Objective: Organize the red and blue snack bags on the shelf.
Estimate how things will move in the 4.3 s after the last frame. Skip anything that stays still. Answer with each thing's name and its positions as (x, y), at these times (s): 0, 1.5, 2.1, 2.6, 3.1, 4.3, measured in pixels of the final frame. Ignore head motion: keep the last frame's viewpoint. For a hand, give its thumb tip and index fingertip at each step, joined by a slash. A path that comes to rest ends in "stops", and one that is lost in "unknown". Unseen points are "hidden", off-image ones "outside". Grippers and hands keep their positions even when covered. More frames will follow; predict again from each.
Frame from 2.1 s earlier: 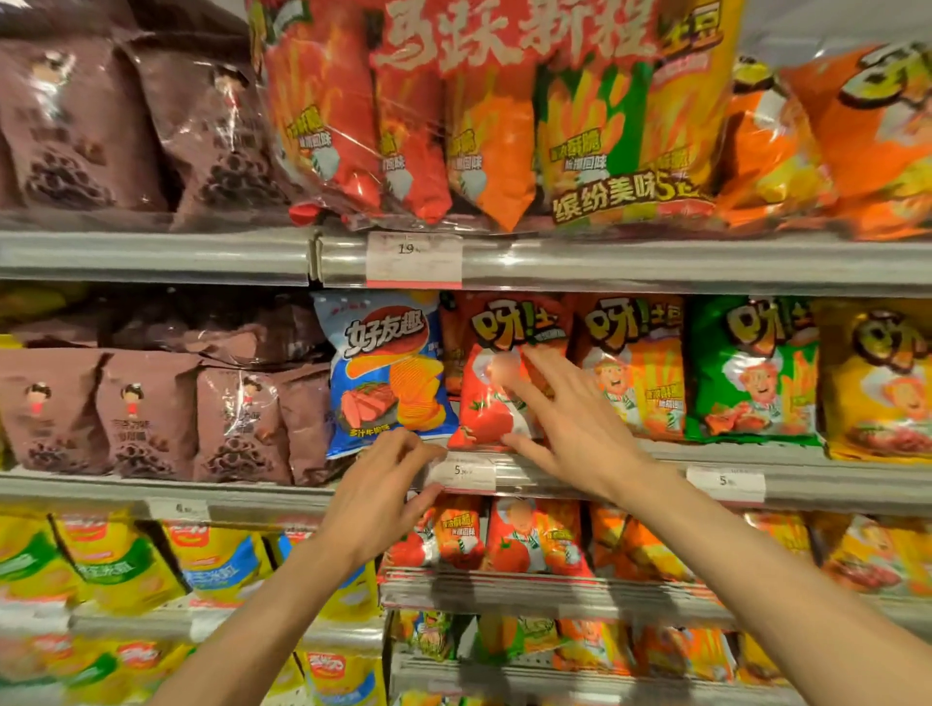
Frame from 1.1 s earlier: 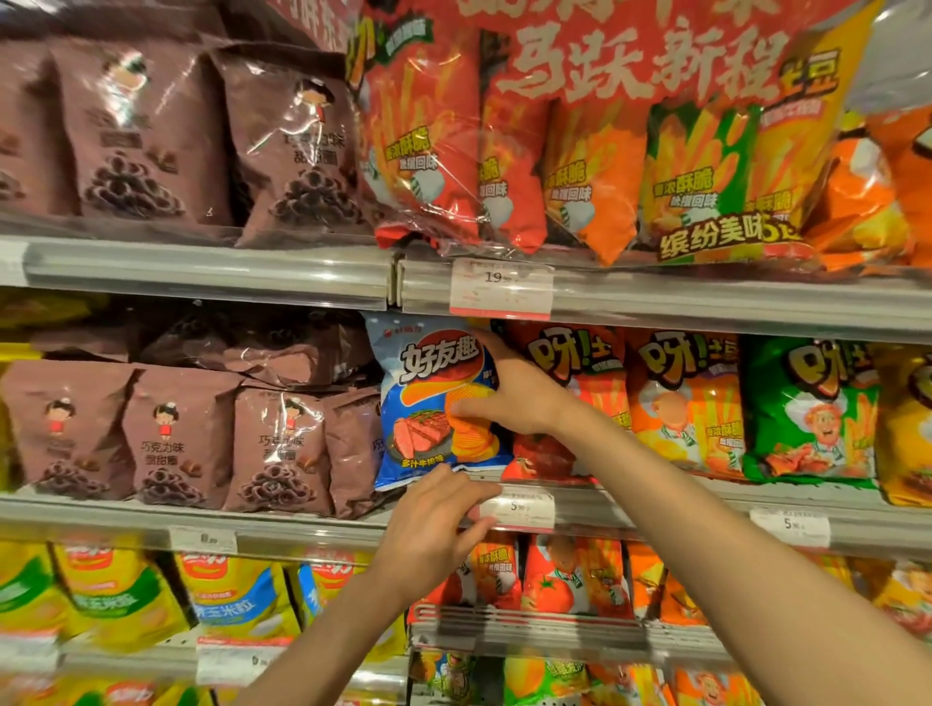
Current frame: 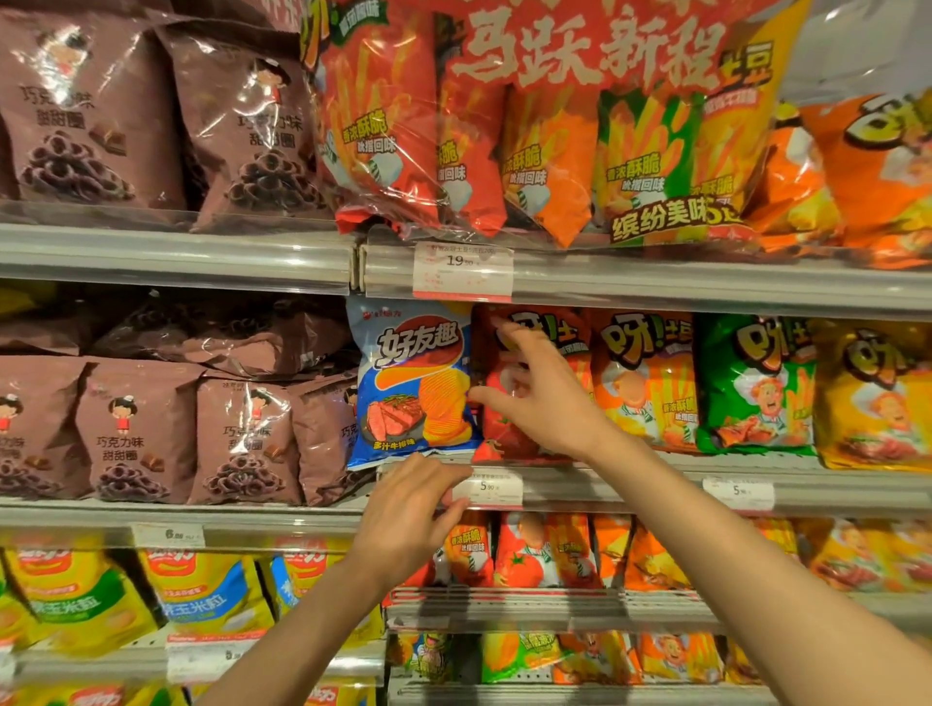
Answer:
left hand: (468, 504)/(470, 474) (468, 503)/(473, 471) (488, 547)/(476, 508) (651, 578)/(627, 531) (733, 520)/(721, 488) (733, 505)/(713, 474)
right hand: (472, 390)/(492, 323) (542, 398)/(586, 344) (634, 584)/(659, 539) (841, 585)/(825, 548) (874, 522)/(872, 493) (702, 384)/(705, 339)

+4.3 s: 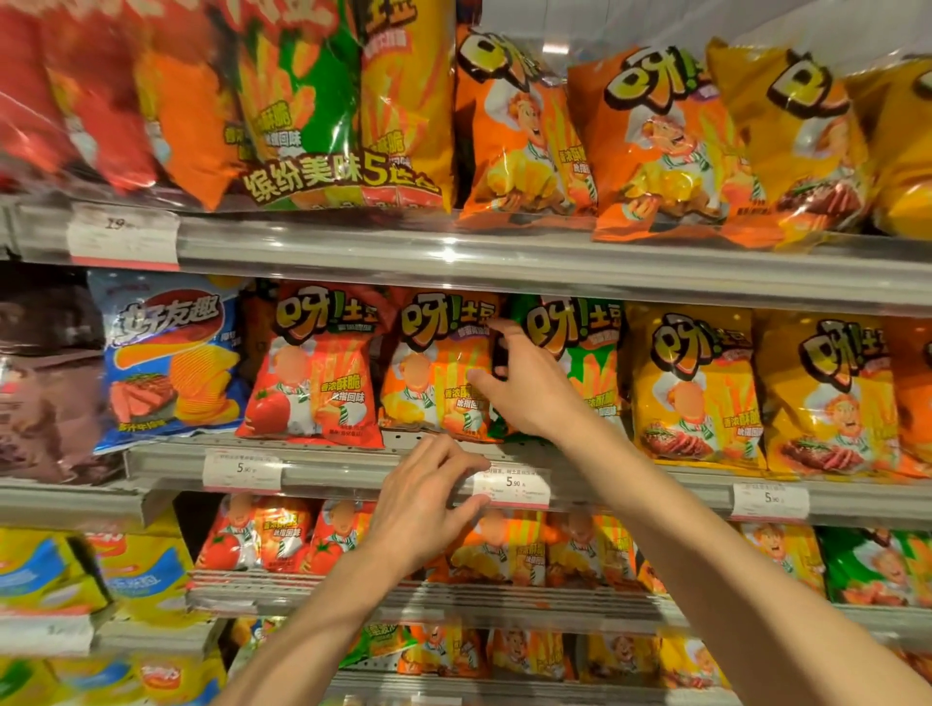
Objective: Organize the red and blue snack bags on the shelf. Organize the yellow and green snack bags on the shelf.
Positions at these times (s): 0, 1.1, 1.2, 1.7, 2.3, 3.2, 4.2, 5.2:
green potato stick bag: (580, 354) (580, 354) (580, 354) (580, 354) (563, 374) (564, 373) (574, 372) (574, 372)
left hand: (490, 497)/(484, 465) (490, 494)/(485, 462) (489, 497)/(485, 463) (503, 504)/(501, 472) (507, 497)/(506, 464) (504, 501)/(502, 467) (565, 604)/(544, 547) (749, 517)/(742, 488)
right hand: (467, 369)/(490, 321) (462, 358)/(491, 304) (464, 357)/(490, 316) (608, 385)/(613, 362) (576, 376)/(621, 304) (576, 375)/(624, 310) (721, 632)/(737, 583) (831, 519)/(822, 496)

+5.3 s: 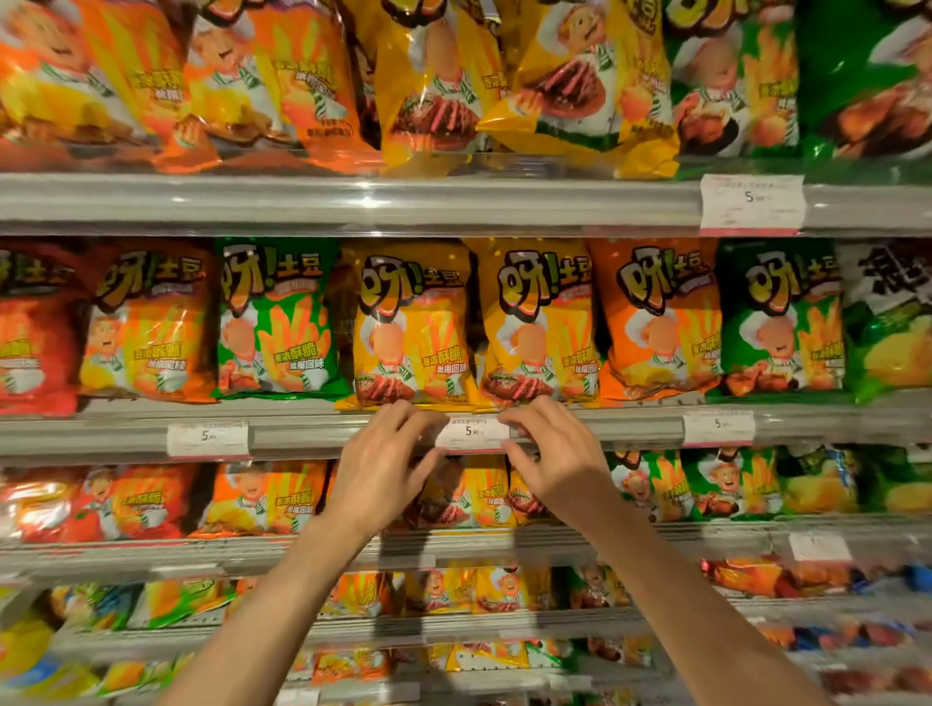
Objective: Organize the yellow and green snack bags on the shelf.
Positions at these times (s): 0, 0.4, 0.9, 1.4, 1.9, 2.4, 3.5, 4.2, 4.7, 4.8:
left hand: (441, 450)/(439, 423) (443, 450)/(439, 420) (444, 449)/(441, 419) (446, 448)/(443, 418) (447, 450)/(444, 423) (469, 450)/(463, 422) (463, 450)/(458, 422) (446, 520)/(431, 468) (584, 525)/(554, 486) (622, 521)/(588, 482)
right hand: (508, 441)/(507, 421) (497, 395)/(496, 374) (419, 314)/(449, 252) (420, 315)/(456, 256) (478, 332)/(473, 310) (558, 339)/(592, 280) (540, 344)/(595, 284) (605, 568)/(653, 521) (779, 554)/(779, 509) (820, 548)/(813, 506)

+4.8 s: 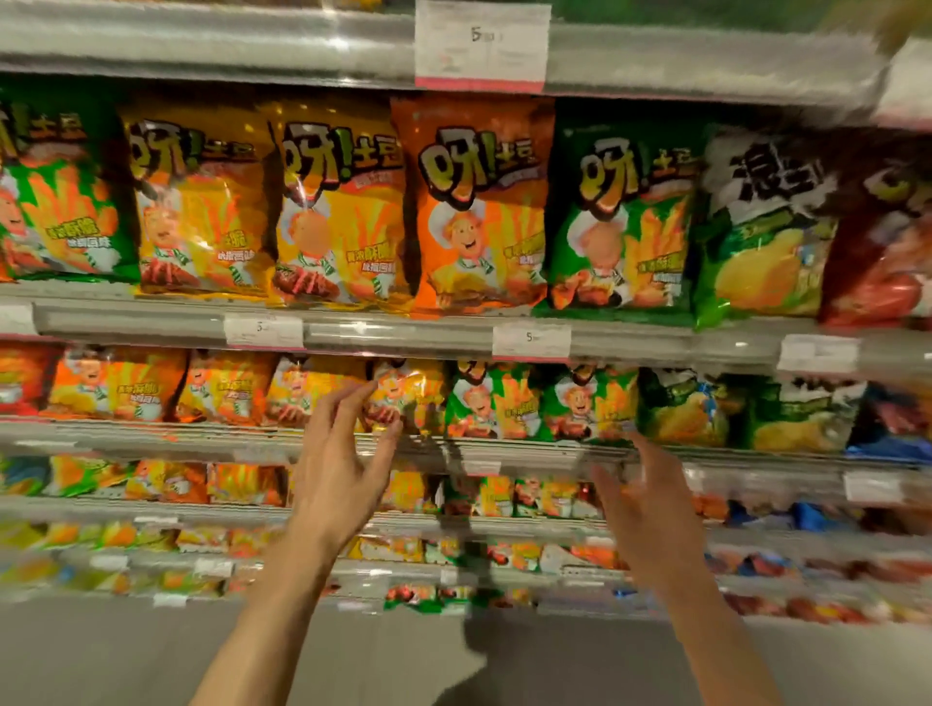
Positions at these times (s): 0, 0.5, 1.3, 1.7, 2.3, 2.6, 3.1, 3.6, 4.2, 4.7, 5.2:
left hand: (395, 425)/(374, 387) (504, 370)/(492, 327) (502, 353)/(498, 325) (504, 349)/(498, 318) (506, 351)/(497, 322) (513, 356)/(507, 325) (527, 355)/(523, 322) (530, 354)/(521, 318) (528, 365)/(516, 328) (553, 458)/(528, 418) (785, 444)/(745, 405)
right hand: (595, 467)/(625, 430) (683, 397)/(703, 361) (551, 279)/(565, 234) (496, 230)/(524, 145) (496, 223)/(536, 146) (614, 215)/(614, 181) (652, 235)/(683, 161) (646, 237)/(688, 160) (647, 309)/(696, 251) (718, 497)/(728, 463) outside

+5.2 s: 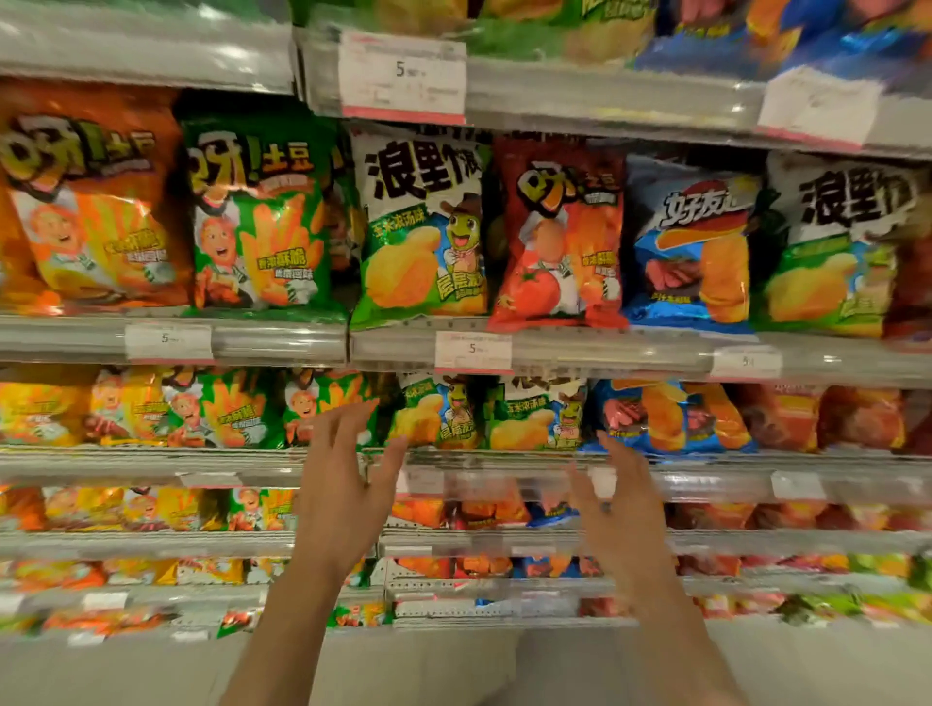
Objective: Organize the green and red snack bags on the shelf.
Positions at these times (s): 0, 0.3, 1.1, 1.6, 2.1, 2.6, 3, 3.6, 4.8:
left hand: (399, 441)/(379, 402) (456, 390)/(439, 348) (451, 367)/(443, 332) (450, 363)/(446, 329) (451, 364)/(445, 330) (454, 365)/(448, 335) (463, 363)/(451, 331) (461, 362)/(451, 332) (528, 464)/(507, 415)
right hand: (576, 468)/(599, 433) (637, 416)/(653, 382) (506, 365)/(509, 335) (431, 251)/(453, 168) (427, 257)/(456, 162) (562, 247)/(577, 208) (565, 245)/(608, 173) (556, 249)/(614, 171) (658, 484)/(679, 443)

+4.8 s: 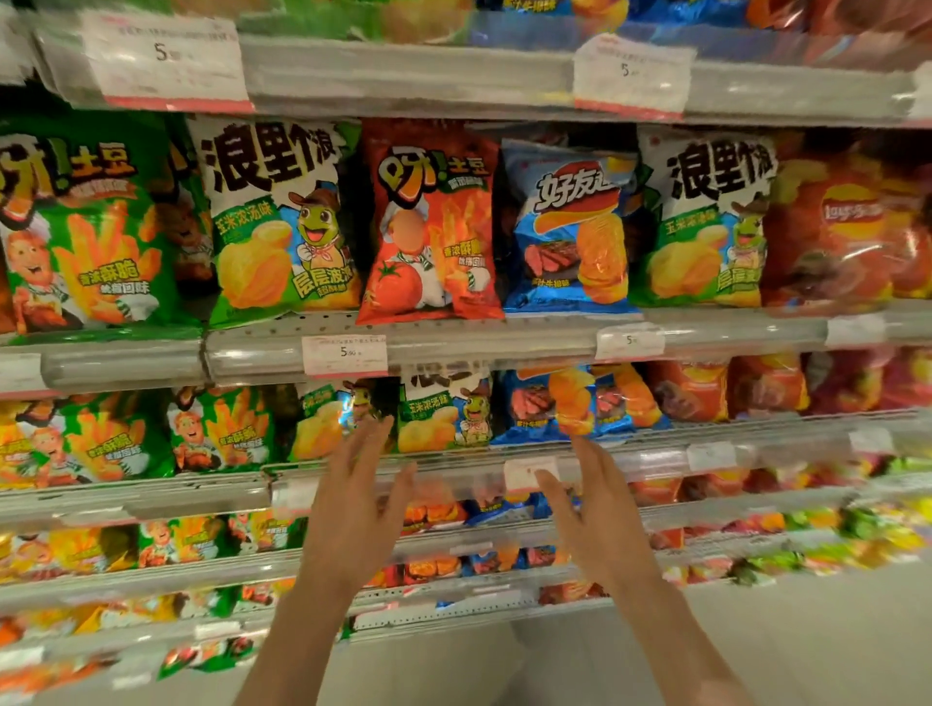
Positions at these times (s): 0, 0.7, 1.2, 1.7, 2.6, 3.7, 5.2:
green and white corn snack bag: (703, 218) (703, 218) (703, 218) (703, 218) (703, 218) (703, 222) (742, 217)
left hand: (409, 468)/(389, 418) (599, 397)/(586, 360) (602, 358)/(595, 327) (605, 361)/(598, 326) (600, 364)/(593, 327) (618, 357)/(610, 325) (724, 259)/(693, 215)
right hand: (545, 474)/(573, 429) (753, 402)/(753, 378) (669, 351)/(663, 326) (620, 264)/(636, 194) (599, 278)/(620, 195) (708, 268)/(748, 185) (834, 273)/(820, 262)

